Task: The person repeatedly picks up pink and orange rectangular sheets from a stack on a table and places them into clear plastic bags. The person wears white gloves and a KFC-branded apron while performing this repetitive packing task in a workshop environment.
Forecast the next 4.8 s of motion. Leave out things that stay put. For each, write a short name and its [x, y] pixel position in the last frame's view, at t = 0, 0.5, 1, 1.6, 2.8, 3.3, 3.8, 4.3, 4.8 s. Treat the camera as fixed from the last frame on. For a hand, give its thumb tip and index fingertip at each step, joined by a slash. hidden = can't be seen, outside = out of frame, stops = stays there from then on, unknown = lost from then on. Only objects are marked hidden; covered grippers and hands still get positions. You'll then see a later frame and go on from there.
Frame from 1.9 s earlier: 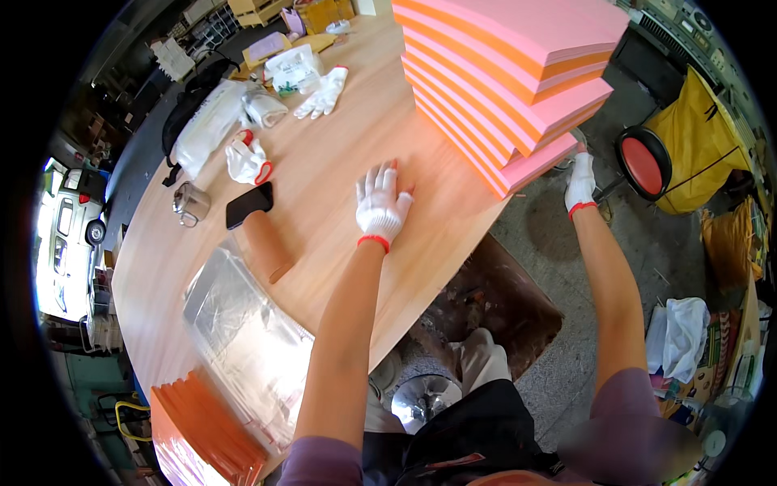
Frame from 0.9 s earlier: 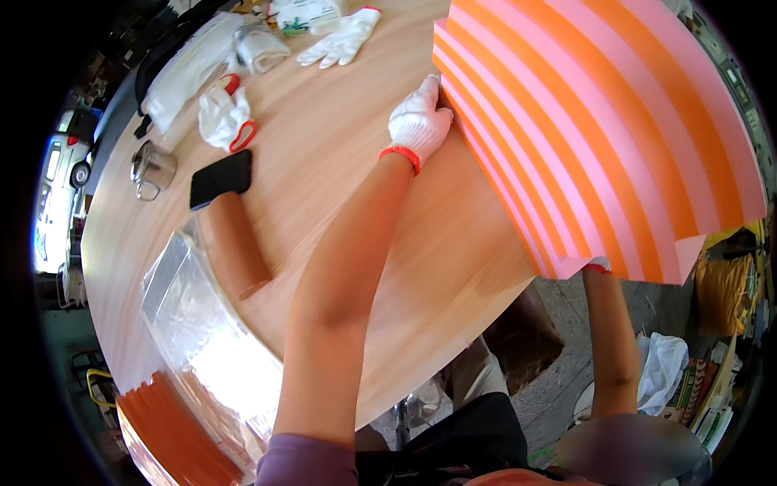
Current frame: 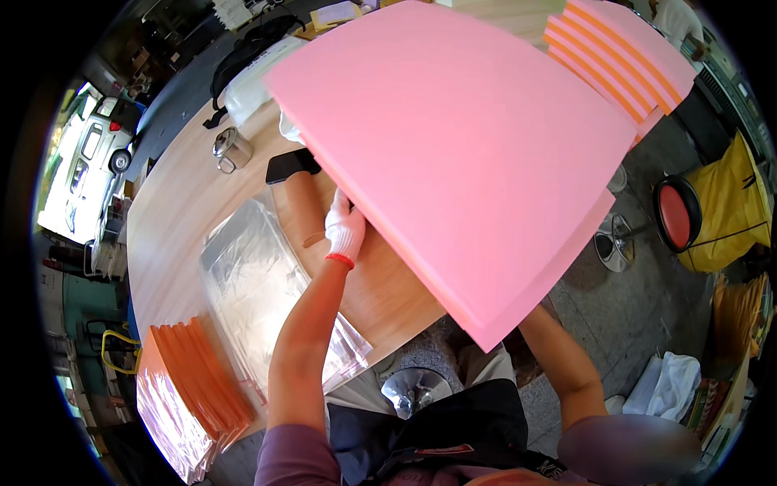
tall stack of pink and orange paper: [455, 176] [439, 166] [429, 196] stops
bundle of pink sheets: [455, 146] [441, 119] [417, 103] [417, 103] [417, 103] [417, 103] [417, 103] [420, 86] [403, 85]
left hand: [360, 200]/[348, 181] [339, 270]/[327, 232] [340, 461]/[329, 446] [375, 467]/[362, 453] [370, 471]/[363, 458] [355, 478]/[351, 467] [319, 449]/[317, 439] [301, 438]/[294, 431] [335, 447]/[330, 440]
right hand: [541, 242]/[537, 232] [537, 227]/[533, 218] [434, 339]/[433, 339] [398, 287]/[404, 281] [407, 294]/[412, 288] [399, 315]/[403, 315] [375, 356]/[367, 345] [496, 232]/[516, 164] [514, 209]/[533, 155]

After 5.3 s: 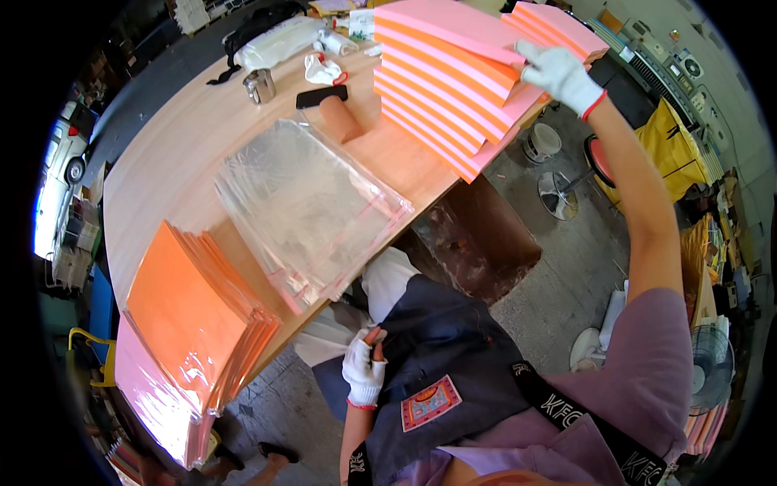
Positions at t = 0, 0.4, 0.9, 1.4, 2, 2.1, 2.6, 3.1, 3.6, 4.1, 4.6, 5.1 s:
bundle of pink sheets: [449, 27] [446, 20] [442, 18] [465, 44] [457, 46] [470, 39] [433, 246] [413, 275] [403, 238] [361, 237] [370, 232] [352, 243]
clear plastic bag: [310, 207] [310, 207] [310, 207] [310, 207] [310, 207] [308, 192] [282, 189] [295, 191] [293, 193] [293, 206] [289, 209] [305, 221]
left hand: [377, 344]/[375, 329] [387, 344]/[389, 330] [492, 148]/[483, 96] [481, 118]/[471, 91] [351, 253]/[338, 229] [335, 272]/[323, 251] [322, 262]/[312, 254] [304, 267]/[300, 253] [303, 263]/[304, 246] [326, 290]/[329, 276] [305, 272]/[314, 271] [362, 313]/[359, 304]
right hand: [518, 65]/[512, 50] [511, 50]/[507, 35] [507, 49]/[501, 34] [561, 83]/[564, 76] [540, 53]/[527, 53] [549, 53]/[537, 51] [522, 212]/[493, 209] [481, 246]/[465, 246] [469, 237]/[459, 241] [424, 236]/[415, 229] [439, 234]/[428, 234] [416, 249]/[408, 247]

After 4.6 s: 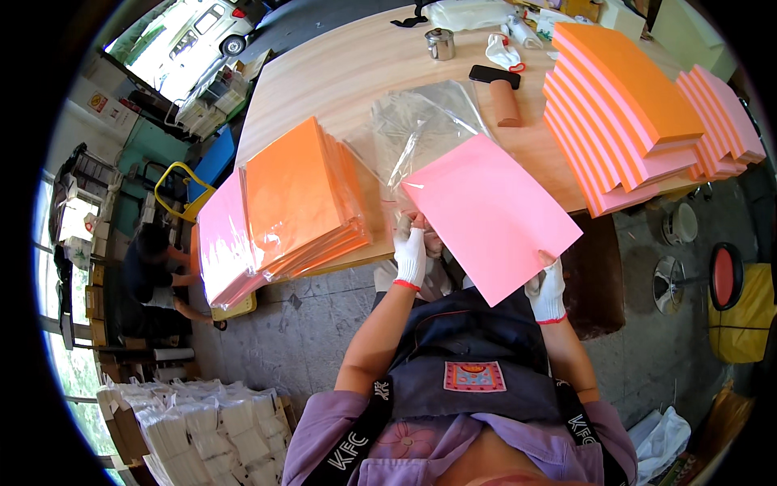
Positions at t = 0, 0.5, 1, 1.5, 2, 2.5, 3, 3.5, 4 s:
bundle of pink sheets: [489, 214] [469, 215] [466, 190] [452, 172] [451, 172] [448, 173] [454, 180] [451, 176] [454, 208]
clear plastic bag: [431, 158] [441, 175] [461, 180] [453, 177] [453, 186] [453, 186] [459, 192] [454, 185] [454, 208]
left hand: [417, 215]/[425, 218] [442, 275]/[446, 267] [433, 270]/[435, 275] [430, 275]/[431, 281] [427, 273]/[431, 279] [418, 275]/[426, 276] [402, 277]/[402, 267] [422, 275]/[434, 259] [398, 260]/[404, 259]
right hand: [545, 249]/[536, 244] [518, 250]/[513, 244] [497, 240]/[494, 232] [484, 216]/[483, 209] [472, 216]/[465, 201] [432, 279]/[437, 272] [612, 302]/[612, 307] [519, 234]/[512, 230] [517, 241]/[521, 248]

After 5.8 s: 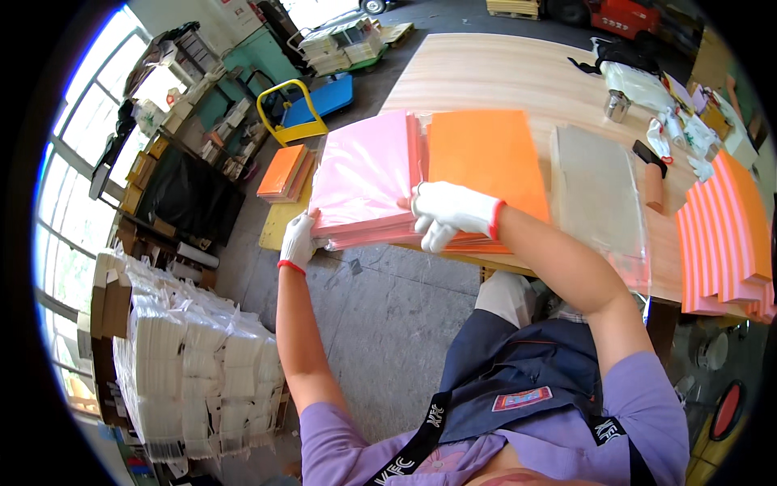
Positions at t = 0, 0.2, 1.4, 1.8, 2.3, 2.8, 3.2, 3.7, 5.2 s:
bundle of pink sheets: [362, 170] [369, 168] [378, 164] stops
clear plastic bag: [362, 170] [369, 168] [378, 164] stops
bundle of orange sheets: [747, 213] [747, 213] [746, 210] [747, 206] [749, 194] [746, 200] [750, 206] [675, 286] [608, 255]
left hand: [313, 205]/[321, 206] [320, 205]/[320, 207] [587, 254]/[588, 229] [614, 269]/[615, 245] [754, 214]/[748, 236] [750, 218]/[747, 226] [615, 289]/[618, 260] [572, 256]/[572, 242] [547, 255]/[550, 247]
right hand: [402, 200]/[416, 213] [482, 286]/[461, 275] [751, 274]/[758, 265] [758, 273]/[763, 256] [760, 256]/[765, 235] [776, 262]/[760, 252] [773, 248]/[768, 241] [722, 330]/[714, 320] [631, 299]/[627, 291]

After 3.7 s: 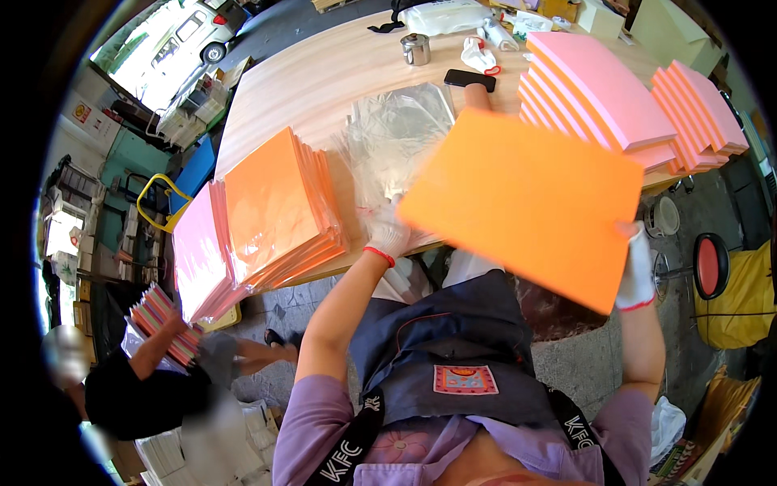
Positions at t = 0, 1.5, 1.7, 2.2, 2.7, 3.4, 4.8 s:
bundle of orange sheets: [524, 204] [440, 206] [435, 200] [448, 216] [443, 211] [423, 173] [426, 172]
clear plastic bag: [395, 152] [397, 160] [400, 167] [425, 193] [436, 198] [426, 184] [430, 184]
left hand: [413, 223]/[407, 210] [380, 238]/[383, 228] [395, 243]/[403, 234] [412, 276]/[421, 267] [413, 293]/[423, 284] [402, 275]/[406, 278] [407, 257]/[412, 251]
right hand: [621, 222]/[603, 215] [486, 238]/[482, 230] [481, 234]/[476, 225] [483, 266]/[480, 261] [465, 260]/[462, 261] [440, 236]/[435, 224] [502, 219]/[494, 206]

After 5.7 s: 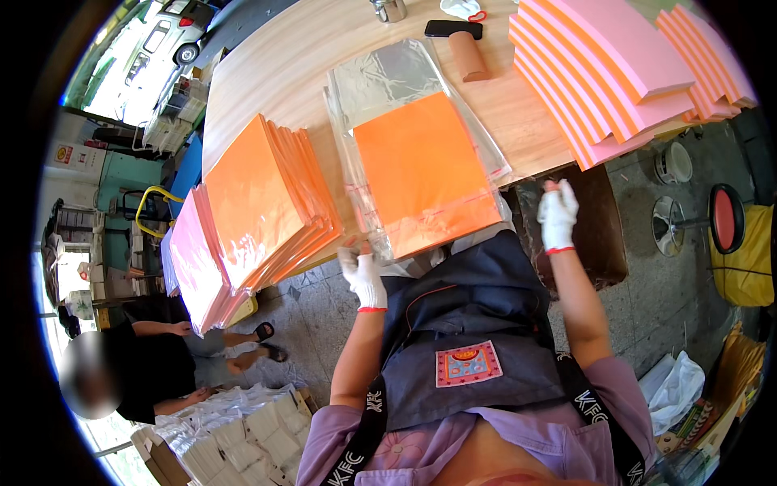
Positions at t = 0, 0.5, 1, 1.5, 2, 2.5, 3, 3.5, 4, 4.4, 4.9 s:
bundle of orange sheets: [424, 173] [425, 167] [425, 174] [418, 159] [294, 170] [252, 193] stops
clear plastic bag: [424, 173] [425, 167] [425, 174] [418, 159] [294, 170] [252, 193] stops
clear plastic bag: hidden [475, 251] [458, 256] [423, 253] stops
bundle of pink sheets: [625, 39] [625, 39] [625, 39] [625, 39] [625, 39] [625, 39] [599, 20] [599, 15] [604, 18] [617, 25] [624, 29]
left hand: [365, 242]/[360, 237] [464, 243]/[468, 212] [419, 271]/[421, 267] [381, 215]/[377, 206] [266, 261]/[253, 249] [274, 250]/[259, 234] [432, 231]/[421, 201] [426, 210]/[413, 192] [427, 210]/[414, 186] stops
right hand: [548, 182]/[549, 194] [511, 189]/[512, 180] [538, 222]/[536, 232] [494, 179]/[484, 186] [370, 170]/[366, 167] [336, 185]/[328, 176] [646, 93]/[657, 76] [649, 89]/[658, 72] [649, 88]/[655, 70] [652, 84]/[658, 70] [661, 82]/[655, 56]

